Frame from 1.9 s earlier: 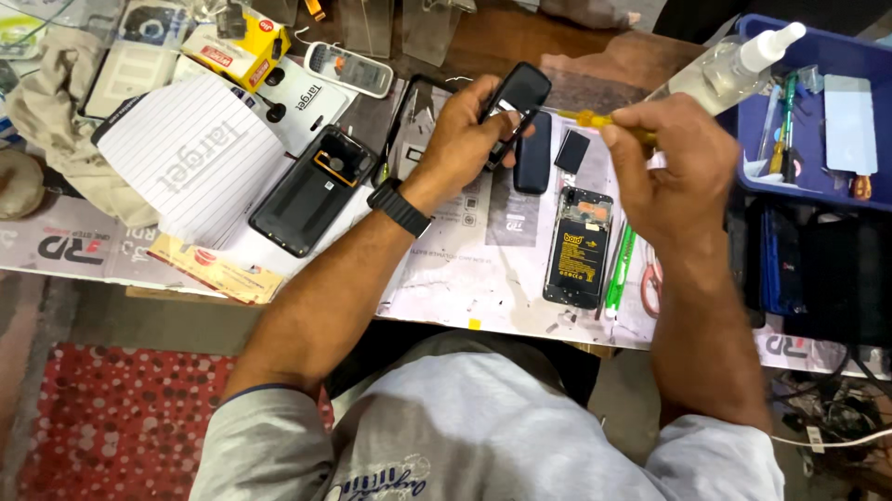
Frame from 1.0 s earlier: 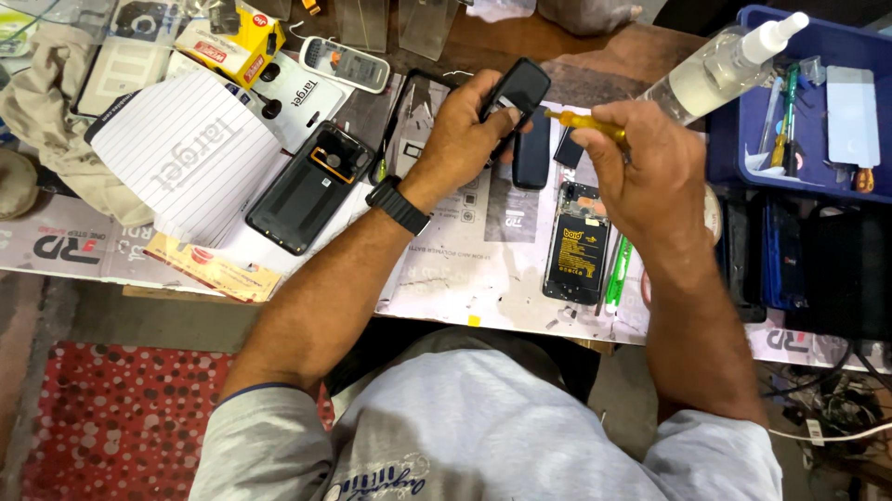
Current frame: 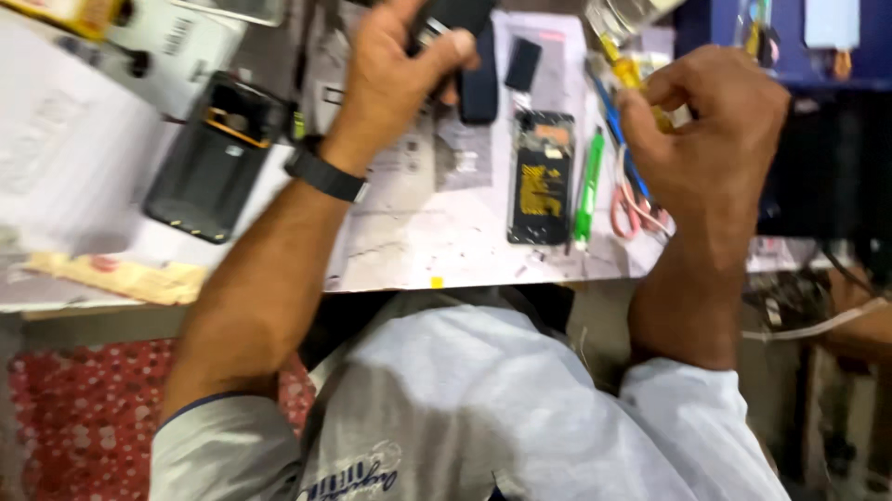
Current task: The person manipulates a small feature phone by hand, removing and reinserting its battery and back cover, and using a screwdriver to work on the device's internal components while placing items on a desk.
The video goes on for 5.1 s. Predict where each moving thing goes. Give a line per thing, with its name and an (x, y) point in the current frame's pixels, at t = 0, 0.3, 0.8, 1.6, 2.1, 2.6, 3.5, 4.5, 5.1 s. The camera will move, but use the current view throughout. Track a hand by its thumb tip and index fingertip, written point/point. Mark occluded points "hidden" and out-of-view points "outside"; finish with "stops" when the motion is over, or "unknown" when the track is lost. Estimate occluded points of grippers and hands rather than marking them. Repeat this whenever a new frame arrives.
black feature phone: (449, 19) (439, 47) (455, 21) (465, 18) (469, 23) (467, 21) stops
yellow screwdriver: (630, 77) (618, 162) (612, 190) (612, 190) (612, 190) (612, 190) hidden hidden hidden
small black phone battery: (523, 64) (523, 64) (523, 64) (523, 57) (523, 61) (525, 61) hidden (411, 45) (409, 47)
left hand: (466, 39)/(467, 27) (476, 38)/(476, 44) (473, 33)/(475, 19) (459, 49)/(469, 14) (461, 58)/(475, 21) (482, 35)/(473, 27) outside outside outside/(473, 11)
right hand: (638, 94)/(661, 103) (611, 166)/(630, 163) (574, 103)/(589, 90) (523, 84)/(549, 34) (521, 83)/(551, 39) (522, 80)/(552, 36) (497, 141)/(452, 83) (473, 46)/(479, 31) (463, 51)/(465, 26)

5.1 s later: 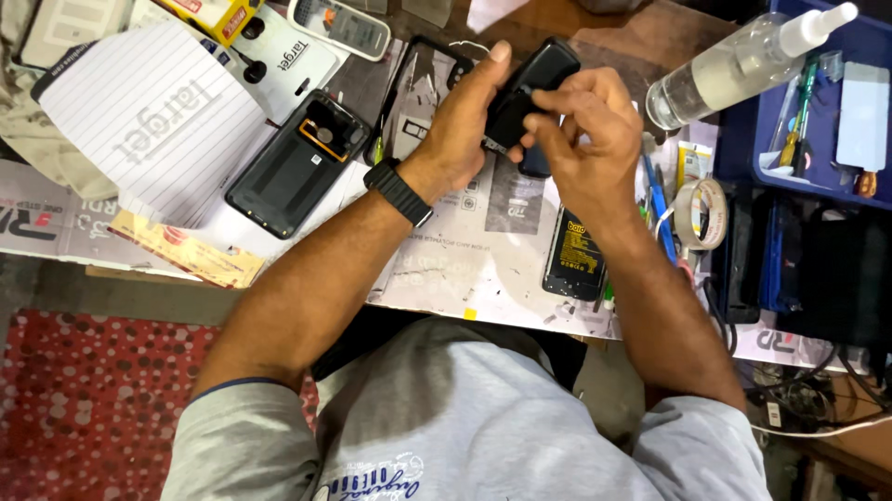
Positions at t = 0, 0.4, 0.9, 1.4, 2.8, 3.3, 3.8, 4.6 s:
black feature phone: (532, 92) (529, 88) (520, 79) (516, 69) (517, 107) (525, 95) stops
dark blue feature phone back cover: (537, 153) (537, 153) (537, 153) (536, 136) (562, 82) (540, 149) stops
left hand: (493, 47)/(541, 85) (481, 43)/(536, 74) (514, 71)/(533, 82) (509, 63)/(530, 73) (518, 73)/(547, 92) (489, 66)/(545, 83) (491, 72)/(549, 81) (510, 87)/(528, 101)
right hand: (529, 117)/(537, 99) (522, 130)/(545, 113) (554, 103)/(579, 89) (515, 156)/(555, 88) (526, 140)/(589, 68) (530, 195)/(547, 93) (557, 149)/(556, 123) (502, 152)/(528, 116)

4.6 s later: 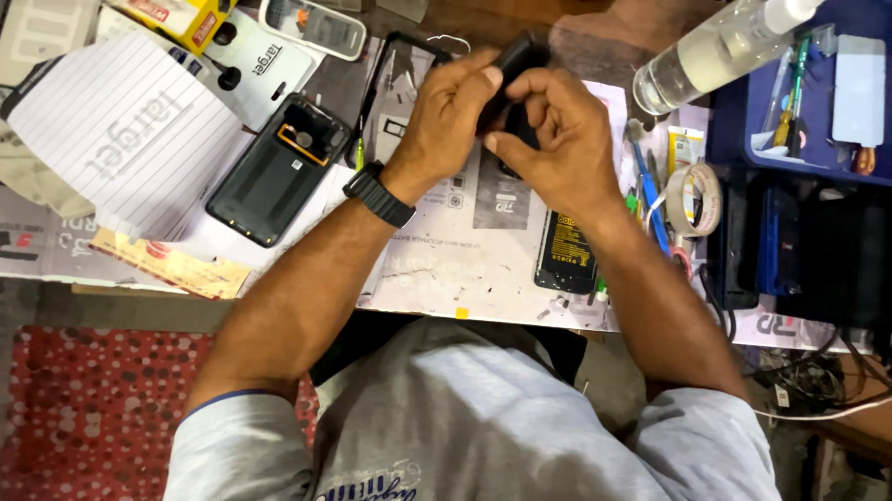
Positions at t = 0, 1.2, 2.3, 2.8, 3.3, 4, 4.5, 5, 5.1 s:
black feature phone: (509, 77) (499, 68) (493, 73) (516, 71) (540, 96) (540, 105) (526, 76) (517, 72) (519, 70)
small black phone battery: hidden (574, 69) hidden (561, 110) (566, 117) (577, 94) (585, 76) (549, 87) (513, 106)
left hand: (491, 71)/(511, 85) (506, 76)/(517, 66) (460, 32)/(508, 62) (537, 107)/(529, 30) (512, 107)/(552, 43) (513, 110)/(554, 52) (529, 108)/(527, 48) (497, 58)/(533, 66) (498, 59)/(532, 71)
right hand: (486, 139)/(510, 100) (564, 80)/(584, 52) (544, 146)/(526, 66) (557, 121)/(543, 87) (581, 79)/(568, 109) (576, 81)/(563, 107) (618, 57)/(604, 61) (570, 91)/(589, 59) (542, 106)/(557, 80)

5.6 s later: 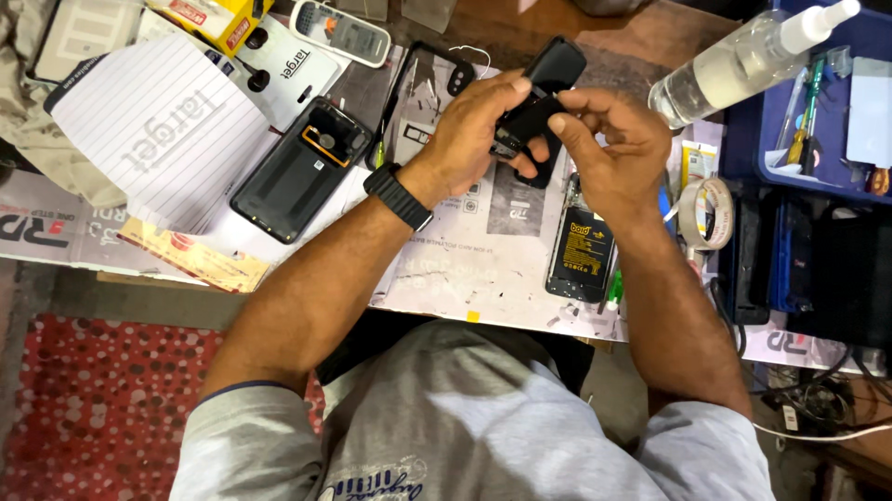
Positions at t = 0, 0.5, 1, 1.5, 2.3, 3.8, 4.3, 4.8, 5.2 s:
black feature phone: (539, 90) (535, 94) (525, 100) (527, 113) (527, 114) (527, 109) (552, 128) (561, 147) (581, 158)
small black phone battery: (532, 120) (552, 116) hidden hidden hidden (558, 127) (640, 120) (620, 179) (645, 192)
left hand: (520, 81)/(556, 84) (503, 63)/(547, 95) (481, 50)/(554, 75) (489, 52)/(555, 95) (491, 57)/(552, 96) (481, 53)/(553, 96) (529, 99)/(567, 126) (532, 126)/(569, 143) (534, 166)/(587, 155)
right hand: (556, 118)/(565, 100) (580, 112)/(600, 88) (543, 209)/(520, 143) (523, 210)/(495, 131) (525, 199)/(503, 146) (577, 111)/(599, 92) (655, 90)/(657, 77) (616, 147)/(611, 132) (640, 162)/(642, 152)

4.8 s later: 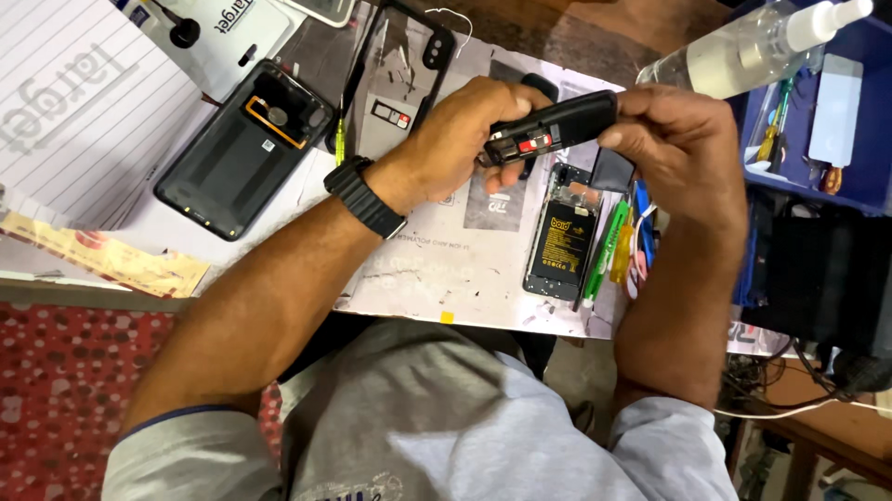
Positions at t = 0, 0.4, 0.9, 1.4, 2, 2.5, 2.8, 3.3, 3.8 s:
black feature phone: (551, 129) (574, 145) (562, 145) (558, 145) (550, 151) (551, 150) (554, 143) stops
small black phone battery: (610, 170) (638, 186) (625, 194) (628, 192) (625, 200) (625, 198) (629, 185) (626, 177) (634, 175)
left hand: (521, 104)/(558, 125) (523, 153)/(580, 141) (526, 138)/(570, 139) (522, 134)/(568, 141) (513, 133)/(558, 149) (514, 133)/(558, 148) (520, 129)/(560, 144) stops
right hand: (611, 134)/(605, 115) (637, 153)/(637, 141) (627, 163)/(623, 146) (631, 161)/(624, 144) (625, 170)/(610, 147) (625, 164)/(612, 144) (626, 152)/(613, 133) (628, 140)/(612, 126) (626, 145)/(612, 130)

